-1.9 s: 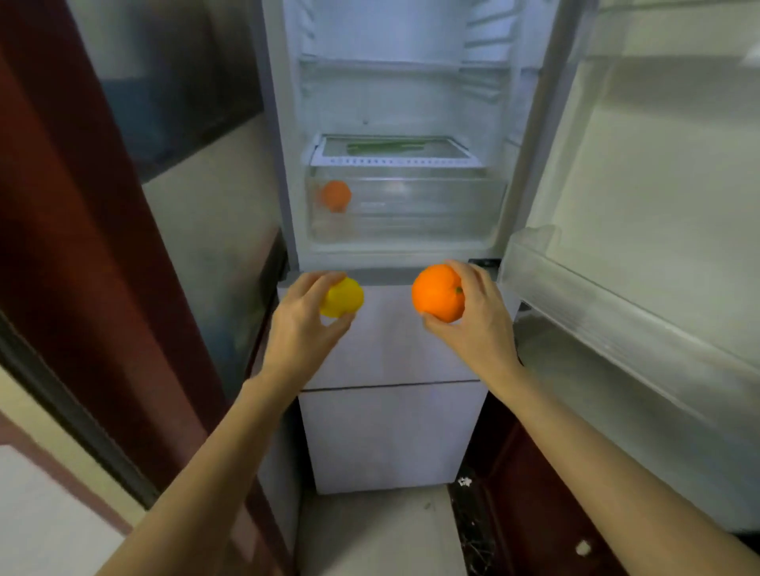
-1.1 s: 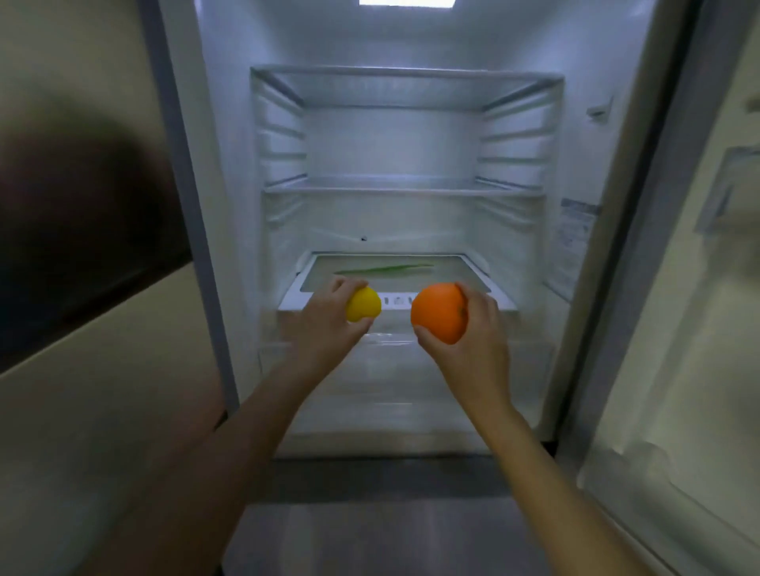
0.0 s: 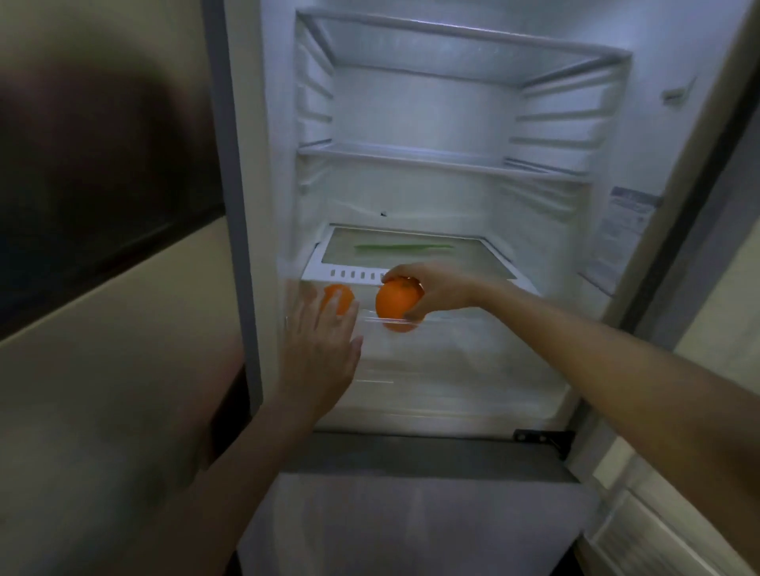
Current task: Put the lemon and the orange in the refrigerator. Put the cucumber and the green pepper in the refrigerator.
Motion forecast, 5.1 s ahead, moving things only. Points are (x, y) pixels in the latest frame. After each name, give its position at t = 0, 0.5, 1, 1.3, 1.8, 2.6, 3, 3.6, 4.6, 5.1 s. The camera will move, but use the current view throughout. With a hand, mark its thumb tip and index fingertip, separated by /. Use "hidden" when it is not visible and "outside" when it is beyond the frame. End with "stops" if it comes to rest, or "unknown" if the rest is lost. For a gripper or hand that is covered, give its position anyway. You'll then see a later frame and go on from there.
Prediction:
large orange: (400, 303) (374, 340) (373, 355) stops
left hand: (359, 338)/(350, 304) (346, 353)/(340, 309) (345, 358)/(341, 309) (341, 397)/(336, 356) (344, 548)/(343, 503) outside unknown
right hand: (401, 318)/(384, 278) (374, 333)/(357, 321) (385, 294)/(388, 275) (410, 349)/(415, 325) (442, 556)/(453, 514) unknown

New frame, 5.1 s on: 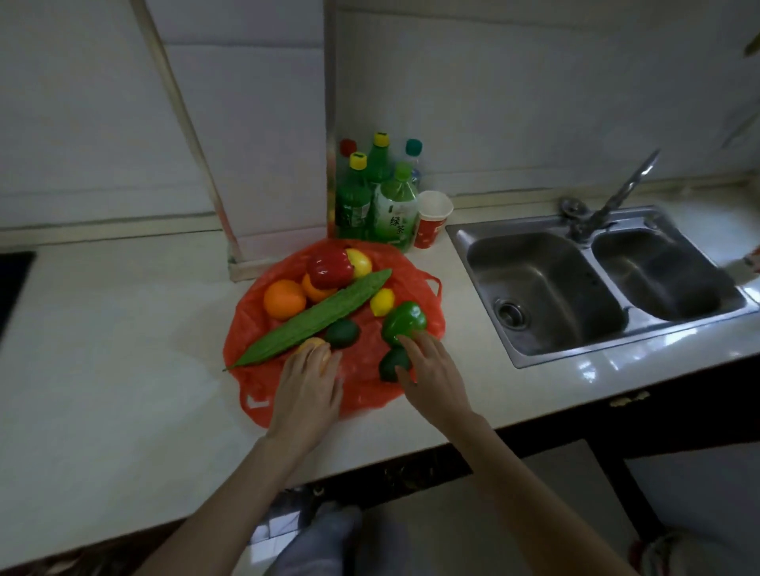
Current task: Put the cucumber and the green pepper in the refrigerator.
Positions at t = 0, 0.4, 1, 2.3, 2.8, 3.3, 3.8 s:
small dark green lime-like fruit: (394, 366) (394, 366) (394, 366) outside hidden hidden hidden
green bell pepper: (404, 323) (400, 330) (413, 312) (165, 403) hidden hidden hidden
left hand: (335, 382)/(334, 357) (324, 374)/(320, 359) (378, 373)/(371, 351) (96, 559)/(18, 548) unknown
right hand: (402, 366)/(403, 335) (417, 337)/(389, 306) (412, 330)/(413, 291) (180, 440)/(148, 370) unknown

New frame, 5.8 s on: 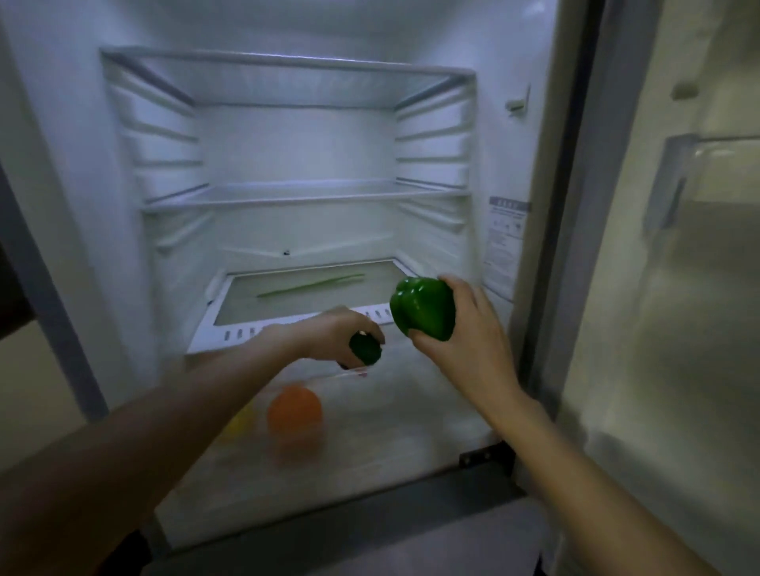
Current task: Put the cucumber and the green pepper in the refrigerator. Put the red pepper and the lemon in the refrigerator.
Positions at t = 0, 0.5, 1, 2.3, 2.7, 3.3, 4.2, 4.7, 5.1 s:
green bell pepper: (423, 308) (419, 314) (421, 307) (311, 281) (303, 286) (321, 322) hidden hidden hidden
right hand: (410, 335)/(438, 274) (412, 338)/(430, 284) (411, 330)/(431, 275) (304, 294)/(315, 261) (307, 296)/(316, 272) (443, 537)/(446, 492) unknown

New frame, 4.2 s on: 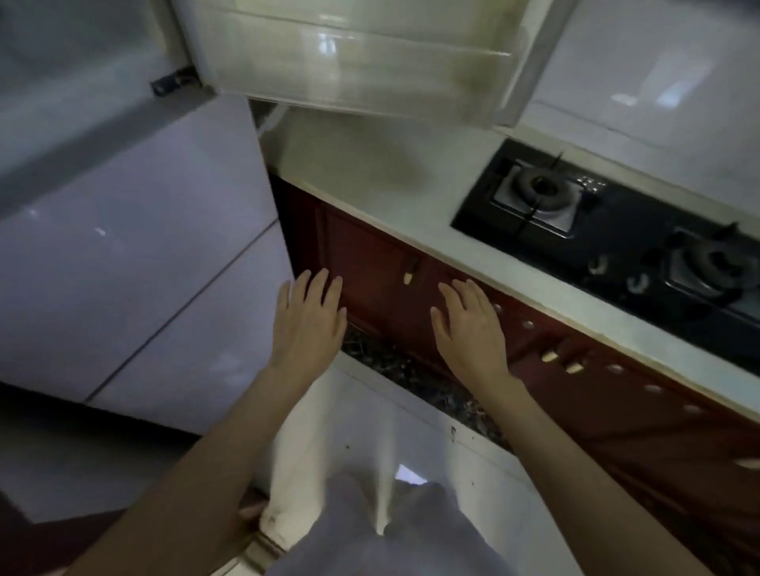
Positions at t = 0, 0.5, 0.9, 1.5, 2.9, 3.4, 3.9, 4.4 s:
left hand: (339, 309)/(332, 280) (605, 375)/(601, 344) outside outside outside outside outside outside
right hand: (438, 310)/(447, 290) (707, 436)/(722, 417) outside outside outside outside outside outside

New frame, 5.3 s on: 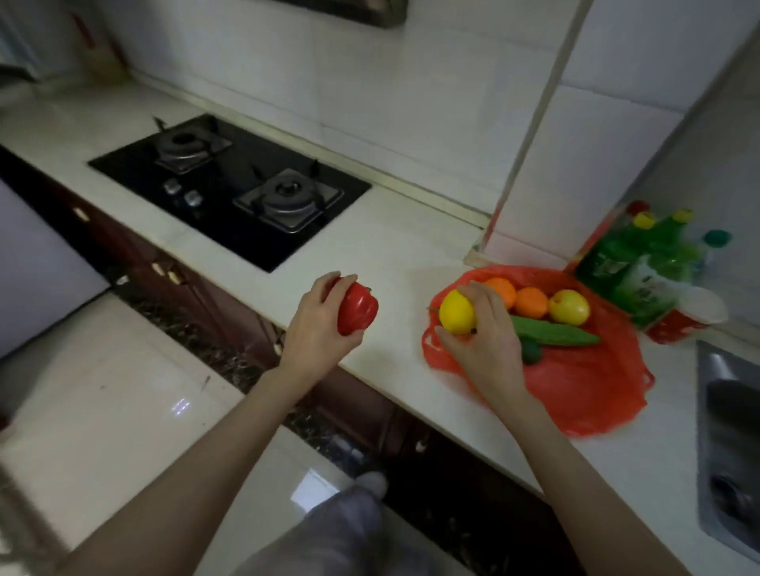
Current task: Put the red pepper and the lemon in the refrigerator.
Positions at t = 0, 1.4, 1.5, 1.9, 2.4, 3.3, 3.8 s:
red bell pepper: (355, 308) outside outside outside outside outside outside
yellow lemon: (457, 311) outside outside outside outside outside outside
left hand: (361, 332)/(351, 276) outside outside outside outside outside outside
right hand: (439, 332)/(459, 291) outside outside outside outside outside outside

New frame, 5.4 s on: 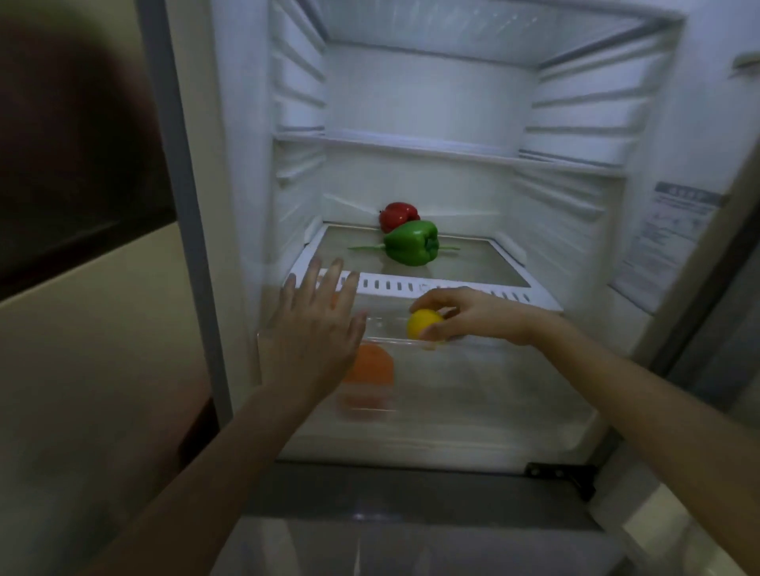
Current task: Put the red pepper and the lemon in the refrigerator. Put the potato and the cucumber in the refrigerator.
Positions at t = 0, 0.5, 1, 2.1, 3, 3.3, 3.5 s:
yellow lemon: (425, 327) (428, 350) (431, 371) (431, 371) hidden hidden hidden

